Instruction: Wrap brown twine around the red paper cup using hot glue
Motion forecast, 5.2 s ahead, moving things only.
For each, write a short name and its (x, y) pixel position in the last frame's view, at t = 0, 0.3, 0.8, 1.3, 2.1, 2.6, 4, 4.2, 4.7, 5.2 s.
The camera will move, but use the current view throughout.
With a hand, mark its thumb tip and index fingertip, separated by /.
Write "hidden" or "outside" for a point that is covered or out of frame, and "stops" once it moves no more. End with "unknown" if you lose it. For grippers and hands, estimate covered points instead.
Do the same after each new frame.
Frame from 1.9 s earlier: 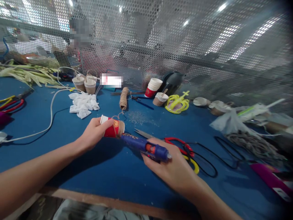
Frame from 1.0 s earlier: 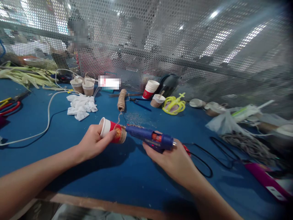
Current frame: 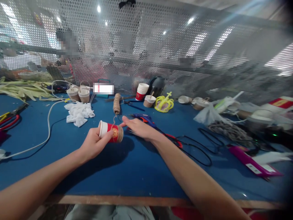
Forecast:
red paper cup with twine wrapping: (112, 133) (115, 138) (114, 139) (116, 141) (113, 140) (116, 141) (107, 129) (107, 130) (110, 131) (110, 131)
brown twine strand: (114, 119) (116, 123) (124, 126) (123, 128) (123, 128) (123, 129) (115, 118) stops
left hand: (113, 132)/(109, 141) (115, 136)/(111, 145) (117, 131)/(116, 136) (118, 135)/(117, 139) (116, 132)/(115, 137) (120, 136)/(116, 142) (107, 120)/(110, 123) (109, 121)/(111, 124) (113, 125)/(113, 127) (112, 125)/(114, 127)
right hand: (122, 116)/(121, 128) (114, 125)/(110, 124) (123, 119)/(123, 122) (120, 123)/(122, 125) (122, 120)/(124, 125) (121, 122)/(123, 127) (117, 124)/(118, 127) (114, 130)/(116, 129) (118, 133)/(120, 134) (118, 136)/(120, 135)

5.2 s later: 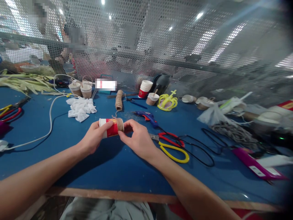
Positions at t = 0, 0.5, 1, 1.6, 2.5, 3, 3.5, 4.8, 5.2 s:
blue hot glue gun: (148, 117) (148, 117) (148, 117) (148, 117) (146, 116) (148, 111) (144, 127) (142, 130) (145, 129)
left hand: (114, 121)/(116, 123) (118, 131)/(119, 132) (114, 120)/(115, 125) (113, 119)/(112, 126) (120, 119)/(117, 121) (119, 121)/(116, 124) (118, 120)/(114, 124) (118, 122)/(114, 124) (117, 117)/(114, 120)
right hand: (120, 132)/(122, 131) (127, 121)/(127, 125) (123, 129)/(124, 131) (119, 134)/(122, 135) (148, 118)/(150, 116) (150, 117)/(150, 113) (138, 134)/(138, 136) (137, 136)/(141, 140) (138, 135)/(139, 139)

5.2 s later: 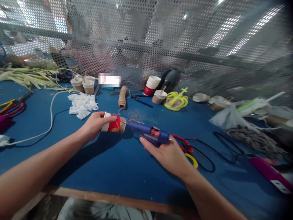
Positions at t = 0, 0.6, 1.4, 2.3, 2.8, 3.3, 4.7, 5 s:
blue hot glue gun: (149, 132) (145, 136) (143, 140) (146, 137) (148, 135) (150, 133) stops
left hand: (119, 117)/(116, 119) (117, 116)/(115, 118) (118, 115)/(114, 118) (120, 118)/(117, 118) (121, 121)/(118, 120) (121, 123)/(119, 121) (121, 124)/(119, 122) (120, 127)/(119, 124)

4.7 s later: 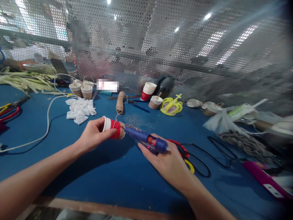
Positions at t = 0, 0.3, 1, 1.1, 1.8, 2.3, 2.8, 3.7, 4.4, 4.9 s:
red paper cup with twine wrapping: (114, 129) (114, 130) (111, 128) (111, 128) (113, 128) (116, 130) (114, 128) (114, 133) (117, 140) (117, 137)
blue hot glue gun: (147, 139) (148, 139) (142, 145) (141, 146) (147, 141) (152, 129) (149, 115) hidden hidden hidden
brown twine strand: (117, 117) (117, 117) (117, 117) (117, 117) (117, 117) (117, 117) (117, 117) (123, 123) (127, 126) (127, 126)
left hand: (118, 129)/(116, 127) (118, 132)/(117, 129) (115, 123)/(112, 123) (115, 122)/(111, 122) (117, 126)/(115, 124) (118, 132)/(116, 129) (116, 129)/(115, 126) (117, 126)/(114, 127) (120, 138)/(118, 134) (119, 136)/(116, 132)
right hand: (142, 141)/(141, 146) (142, 141)/(139, 144) (137, 148)/(138, 152) (138, 150)/(137, 151) (144, 144)/(139, 146) (143, 136)/(143, 142) (147, 115)/(150, 122) (126, 111)/(125, 115) (126, 112)/(128, 118) (126, 114)/(128, 119)

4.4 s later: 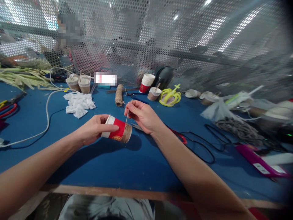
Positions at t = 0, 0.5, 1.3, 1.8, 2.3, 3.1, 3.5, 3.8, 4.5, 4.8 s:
red paper cup with twine wrapping: (118, 130) (118, 127) (117, 124) (115, 124) (114, 117) (119, 131) (120, 137) (118, 134) (113, 125) (112, 126)
blue hot glue gun: hidden hidden (148, 111) (148, 111) (148, 111) (148, 111) (148, 111) (148, 111) (150, 101) (147, 114)
brown twine strand: (127, 116) (127, 116) (123, 112) (120, 111) (113, 110) stops
left hand: (121, 128)/(118, 124) (120, 126)/(117, 122) (117, 125)/(114, 120) (117, 121)/(114, 118) (115, 117)/(112, 113) (123, 132)/(122, 132) (125, 133)/(115, 142) (123, 128)/(117, 138) (115, 118)/(113, 127) (115, 117)/(112, 125)
right hand: (126, 103)/(128, 108) (126, 105)/(128, 110) (120, 110)/(124, 114) (117, 112)/(121, 118) (124, 111)/(126, 118) (136, 119)/(128, 121) (130, 127)/(116, 125) (135, 115)/(129, 115) (147, 112)/(148, 112) (140, 125)/(137, 124)

